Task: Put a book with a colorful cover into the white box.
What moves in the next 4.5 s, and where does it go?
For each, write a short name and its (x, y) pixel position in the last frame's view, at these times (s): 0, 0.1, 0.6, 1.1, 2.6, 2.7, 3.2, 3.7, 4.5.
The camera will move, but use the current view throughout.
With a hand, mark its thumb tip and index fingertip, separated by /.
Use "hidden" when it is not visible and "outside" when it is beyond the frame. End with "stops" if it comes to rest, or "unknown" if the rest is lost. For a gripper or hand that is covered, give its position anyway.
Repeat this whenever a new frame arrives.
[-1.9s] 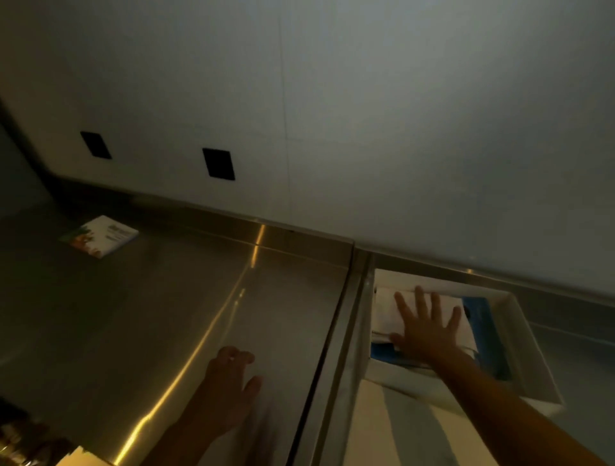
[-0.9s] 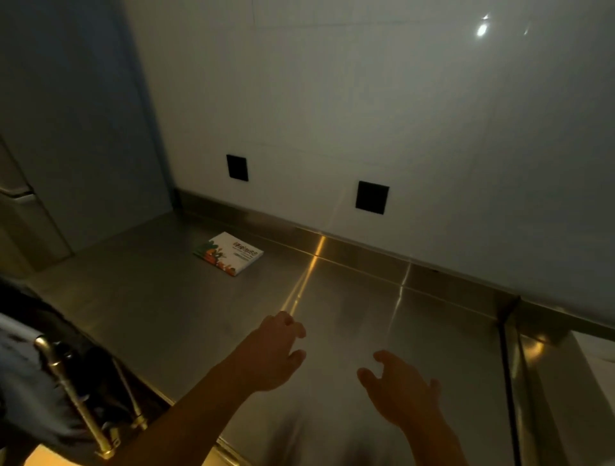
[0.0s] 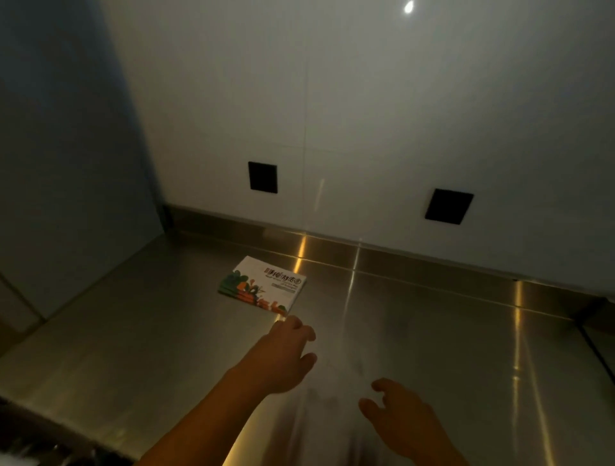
book with a colorful cover: (262, 285) (262, 285) (262, 285) (259, 286) (264, 284) (267, 284) (271, 293) (280, 313) (408, 381)
left hand: (318, 350)/(318, 329) (315, 339)/(315, 317) (254, 318)/(257, 305) (215, 294)/(222, 285) (203, 282)/(208, 276) (206, 282)/(211, 274) (208, 291)/(214, 282) (243, 318)/(242, 286) (332, 337)/(345, 309)
right hand: (358, 392)/(370, 375) (360, 382)/(372, 366) (289, 329)/(302, 320) (247, 277)/(264, 264) (250, 268)/(256, 259) (251, 269)/(254, 262) (244, 277)/(260, 270) (249, 298)/(261, 293) (391, 319)/(409, 345)

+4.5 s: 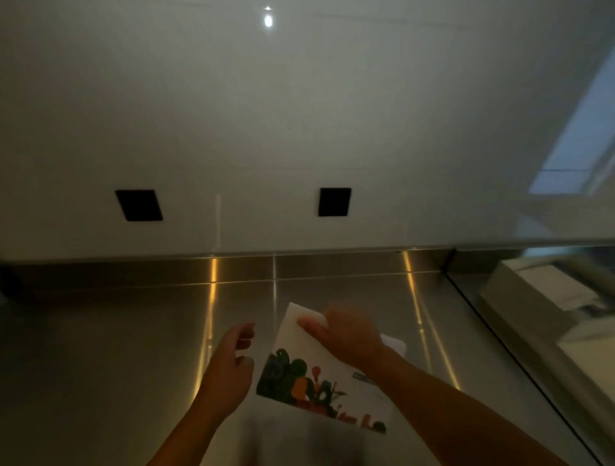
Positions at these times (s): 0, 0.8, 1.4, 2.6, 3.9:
book with a colorful cover: (329, 370) (597, 426) outside (606, 280) (591, 281)
left hand: (250, 356)/(257, 323) (468, 361)/(469, 368) (582, 318)/(571, 320) (567, 274)/(548, 270) (545, 305)/(539, 288)
right hand: (301, 318)/(322, 337) (508, 339)/(529, 366) outside (548, 254)/(557, 270) (570, 312)/(539, 282)

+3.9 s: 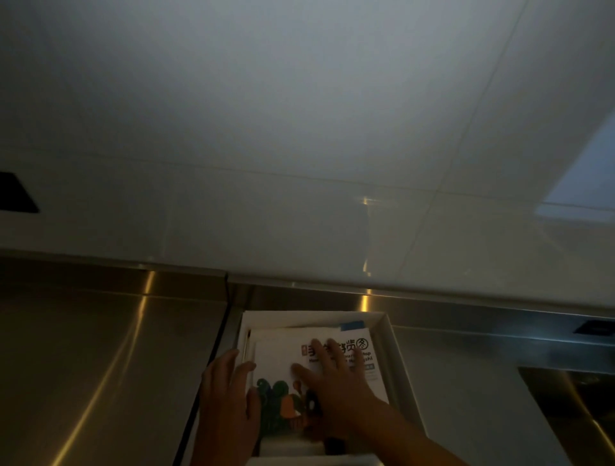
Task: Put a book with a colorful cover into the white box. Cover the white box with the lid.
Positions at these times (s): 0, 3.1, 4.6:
white box lid: hidden (383, 438) (329, 370)
left hand: (254, 403)/(258, 373) (174, 451)/(200, 402) (260, 404)/(260, 378)
right hand: (301, 422)/(292, 359) (502, 437)/(477, 395) (396, 329)/(392, 339)

